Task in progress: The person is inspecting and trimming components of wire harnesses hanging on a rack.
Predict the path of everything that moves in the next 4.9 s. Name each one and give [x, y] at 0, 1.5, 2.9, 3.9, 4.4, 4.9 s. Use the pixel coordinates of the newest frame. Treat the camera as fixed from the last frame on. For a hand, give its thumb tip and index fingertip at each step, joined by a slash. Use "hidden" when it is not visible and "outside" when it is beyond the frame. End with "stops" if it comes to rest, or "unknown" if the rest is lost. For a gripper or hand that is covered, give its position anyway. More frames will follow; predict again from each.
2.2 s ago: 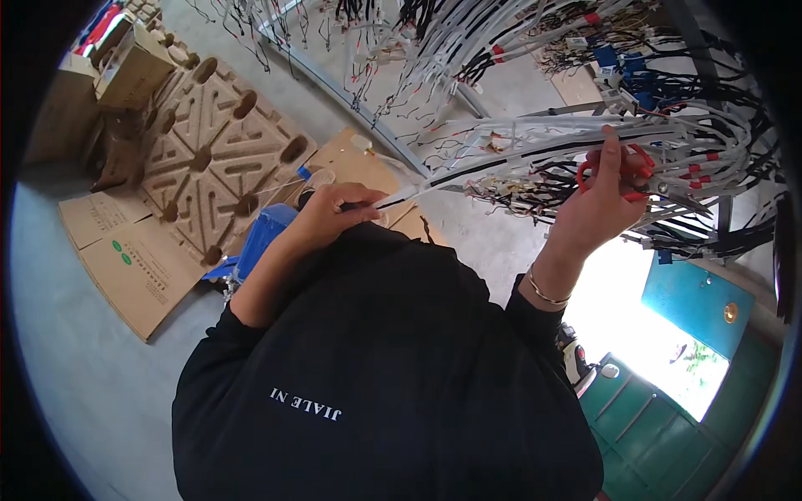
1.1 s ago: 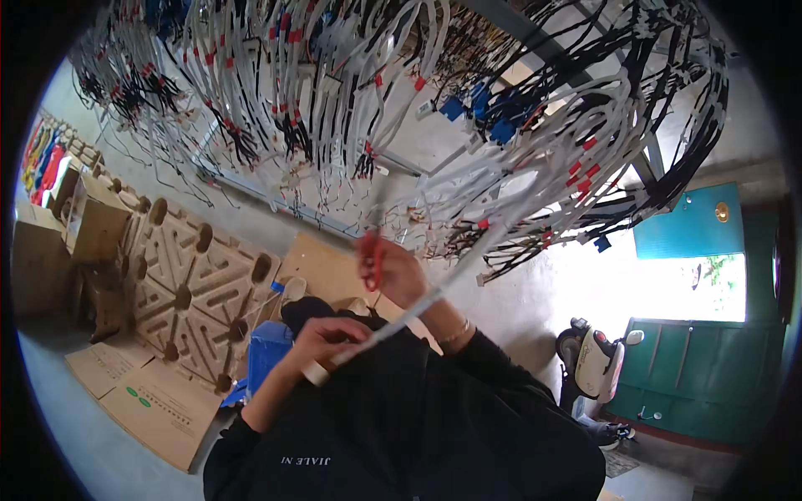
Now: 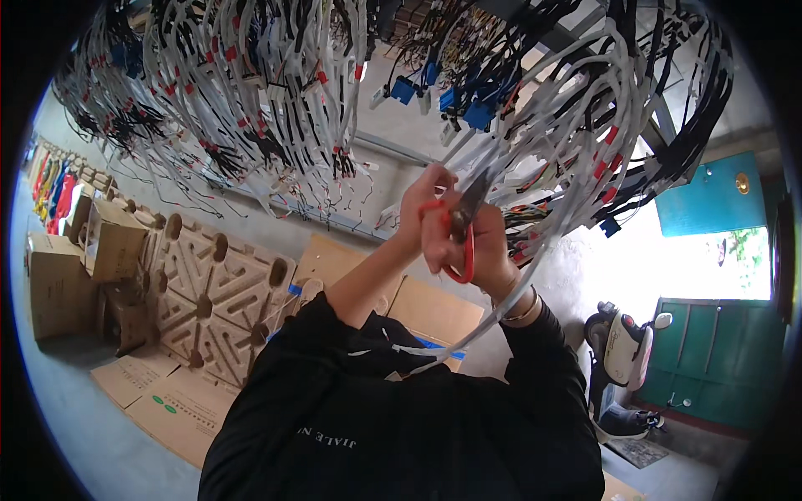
red-handled scissors: [460, 223] [477, 189] [432, 211] [367, 182] [359, 178] [354, 242]
white-sleeved wire harness: [470, 160] [401, 204] [378, 250] [374, 252] [380, 233] [429, 267]
left hand: [451, 189]/[443, 177] [376, 238]/[392, 230] [325, 290]/[355, 293] [319, 310]/[334, 276] [313, 295]/[323, 277] [292, 319]/[307, 315]
right hand: [419, 268]/[433, 245] [433, 195]/[451, 191] [393, 218]/[400, 205] [345, 193]/[345, 193] [341, 188]/[342, 190] [351, 272]/[353, 259]

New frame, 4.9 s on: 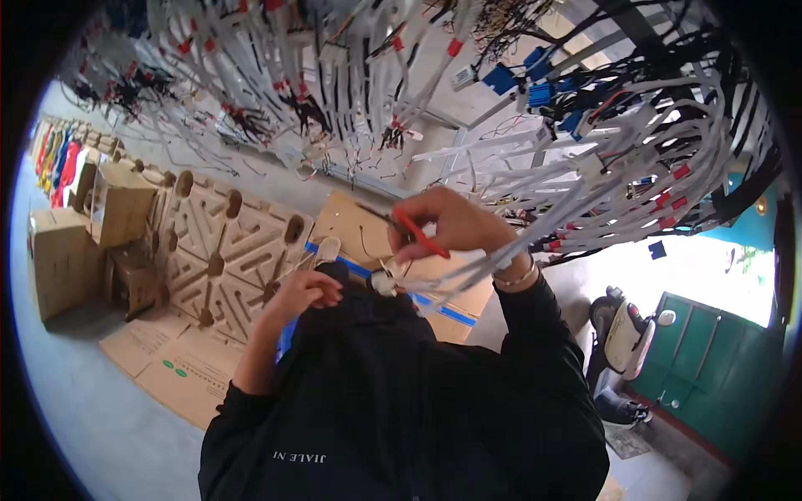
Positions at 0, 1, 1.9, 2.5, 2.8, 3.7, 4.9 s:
red-handled scissors: [407, 229] [573, 295] [503, 233] [476, 224] [471, 213] [477, 216] [459, 217]
white-sleeved wire harness: hidden [475, 162] [457, 209] [398, 222] [397, 213] [391, 216] [402, 167]
left hand: [322, 295]/[338, 290] [425, 193]/[421, 172] [376, 250]/[392, 258] [301, 266]/[323, 265] [295, 275]/[306, 259] [277, 267]/[284, 245] [255, 152]/[284, 195]
right hand: [405, 262]/[405, 247] [544, 346]/[536, 298] [446, 241]/[472, 245] [436, 216]/[462, 209] [442, 206]/[465, 199] [448, 207]/[465, 193] [419, 233]/[431, 229]

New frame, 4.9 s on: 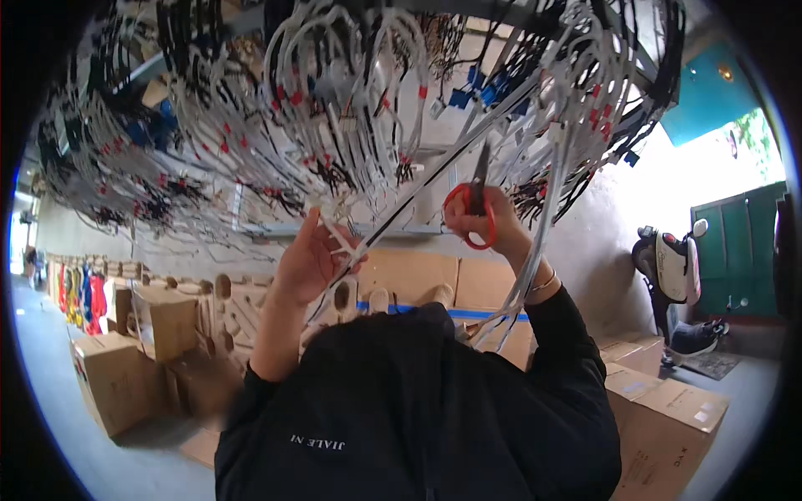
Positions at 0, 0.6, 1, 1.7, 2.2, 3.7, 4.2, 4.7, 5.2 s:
red-handled scissors: [476, 203] [412, 186] [516, 250] [544, 239] [612, 251] [528, 185] [544, 181] [549, 170] [550, 168]
white-sleeved wire harness: [424, 182] [465, 217] [574, 243] hidden hidden hidden hidden hidden hidden
white-sleeved wire harness: hidden hidden hidden [534, 107] [508, 115] [510, 129] [531, 133] [542, 134] [544, 131]
left hand: [308, 211]/[343, 235] [403, 289]/[411, 277] [441, 303]/[454, 300] [538, 135]/[533, 118] [494, 132]/[496, 119] [502, 137]/[517, 127] [523, 150]/[526, 131] [535, 159]/[536, 137] [538, 165]/[533, 138]
right hand: [453, 226]/[461, 220] [398, 210]/[400, 210] [505, 286]/[496, 262] [515, 266]/[523, 228] [597, 272]/[579, 241] [503, 182]/[519, 166] [522, 174]/[527, 166] [529, 171]/[525, 161] [537, 169]/[526, 160]

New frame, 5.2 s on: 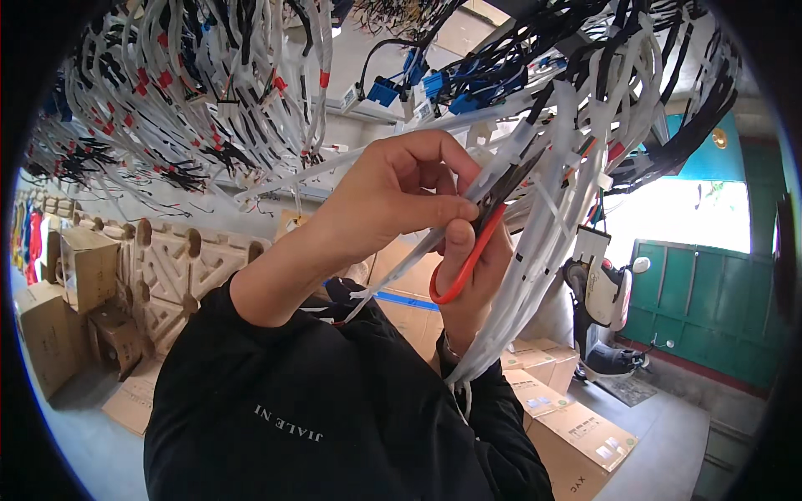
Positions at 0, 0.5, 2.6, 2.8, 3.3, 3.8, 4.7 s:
red-handled scissors: [484, 220] [484, 216] [458, 221] [447, 225] [333, 277] [287, 310] [297, 308]
white-sleeved wire harness: [491, 173] [493, 170] [435, 185] [398, 179] [337, 203] [215, 329] [196, 353]
left hand: [465, 217]/[471, 178] [470, 209]/[469, 182] [417, 226]/[431, 205] [371, 249]/[376, 232] [288, 278]/[281, 268] [202, 342]/[216, 344] [191, 415]/[195, 390]
right hand: [462, 224]/[457, 195] [466, 224]/[450, 186] [413, 229]/[451, 207] [387, 242]/[453, 196] [331, 274]/[319, 264] [251, 284]/[238, 287] [249, 264]/[238, 281]

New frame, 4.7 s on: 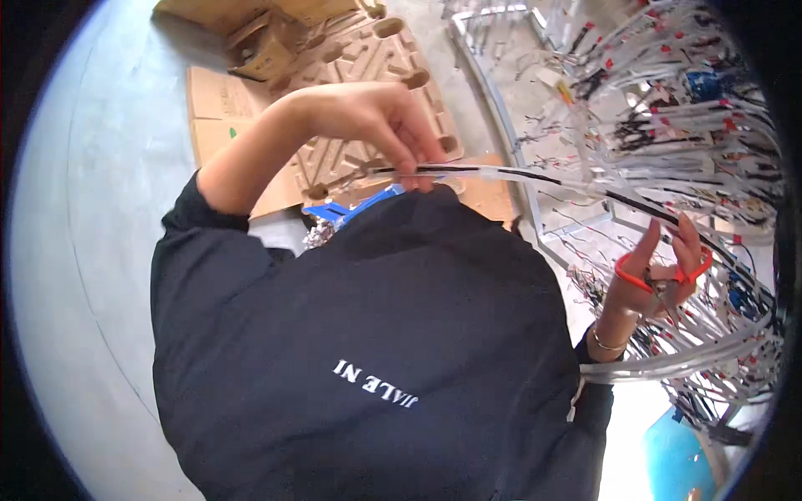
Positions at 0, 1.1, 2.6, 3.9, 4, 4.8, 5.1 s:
red-handled scissors: [662, 281] [624, 291] [706, 255] [649, 210] [649, 208] [646, 190] [633, 223]
white-sleeved wire harness: [551, 179] [604, 178] [593, 157] [608, 249] [609, 247] [614, 267] [607, 319]
left hand: [408, 175]/[435, 170] [548, 136]/[561, 130] [453, 134]/[477, 126] [530, 214]/[554, 186] [545, 219]/[572, 182] [541, 241]/[564, 227] [543, 280]/[553, 283]
right hand: [651, 220]/[678, 236] [628, 252]/[638, 259] [725, 247]/[728, 226] [645, 201]/[626, 199] [646, 204]/[627, 198] [630, 191]/[628, 206] [610, 253]/[617, 243]

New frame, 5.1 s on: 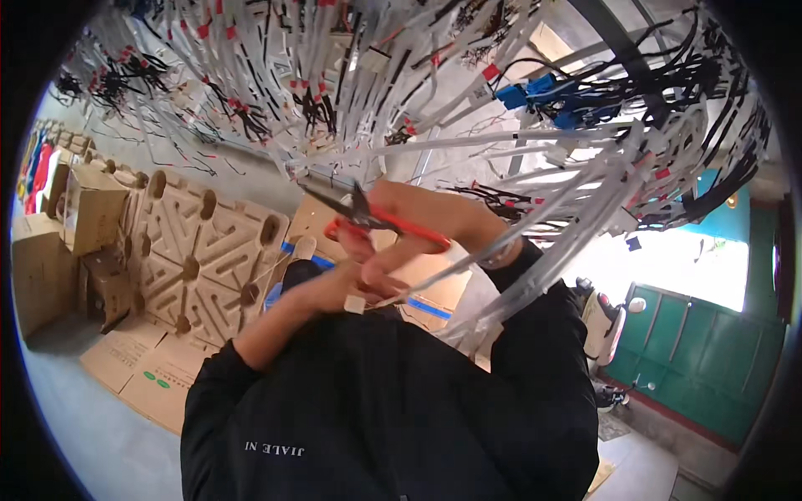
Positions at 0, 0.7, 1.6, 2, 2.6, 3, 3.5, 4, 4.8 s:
red-handled scissors: [370, 219] [474, 326] [485, 313] [480, 306] [482, 273] [449, 256] [433, 294] [394, 176] [387, 180]
white-sleeved wire harness: [482, 254] [549, 297] stops
white-sleeved wire harness: hidden [493, 199] [472, 196] [480, 195] [415, 250] [343, 258] [300, 245] [376, 239] [356, 265]
left hand: [385, 304]/[400, 291] [453, 219]/[470, 196] [420, 233]/[420, 215] [422, 234]/[424, 215] [363, 258]/[380, 256] [296, 288]/[321, 264] [237, 308]/[243, 283] [240, 332]/[247, 312] [347, 242]/[353, 257]
right hand: [369, 281]/[375, 253] [465, 364]/[445, 342] [477, 355]/[467, 341] [473, 353]/[457, 335] [458, 310]/[435, 274] [427, 302]/[411, 268] [441, 338]/[408, 314] [383, 186]/[384, 200] [386, 214]/[379, 223]

